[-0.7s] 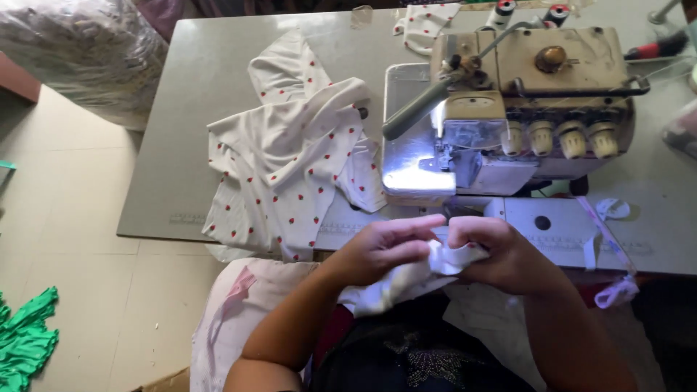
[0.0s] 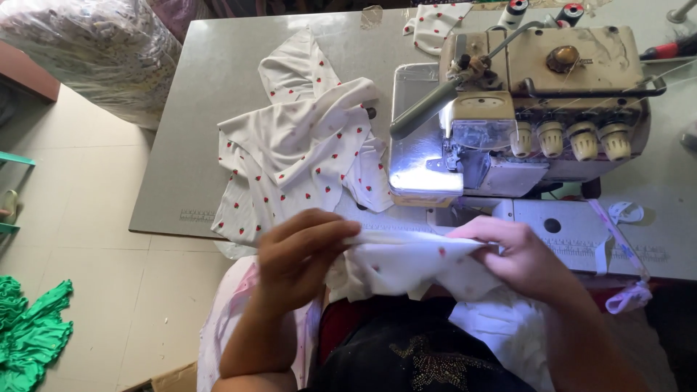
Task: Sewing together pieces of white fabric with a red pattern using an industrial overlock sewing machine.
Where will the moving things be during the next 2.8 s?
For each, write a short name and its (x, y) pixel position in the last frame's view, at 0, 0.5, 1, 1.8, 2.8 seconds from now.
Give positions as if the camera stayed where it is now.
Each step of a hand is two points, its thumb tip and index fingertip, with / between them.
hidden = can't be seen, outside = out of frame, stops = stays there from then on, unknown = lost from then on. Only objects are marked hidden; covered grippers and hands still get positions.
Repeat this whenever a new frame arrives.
white fabric piece with red pattern: (414, 261) (390, 299) (402, 270) (410, 271) (334, 216)
left hand: (348, 237)/(358, 229) outside/(247, 373) (340, 295)/(373, 293) (434, 249)/(447, 213) (301, 144)/(300, 142)
right hand: (464, 252)/(445, 242) (509, 271)/(471, 266) (470, 256)/(452, 237) (445, 263)/(469, 214) (392, 283)/(393, 270)

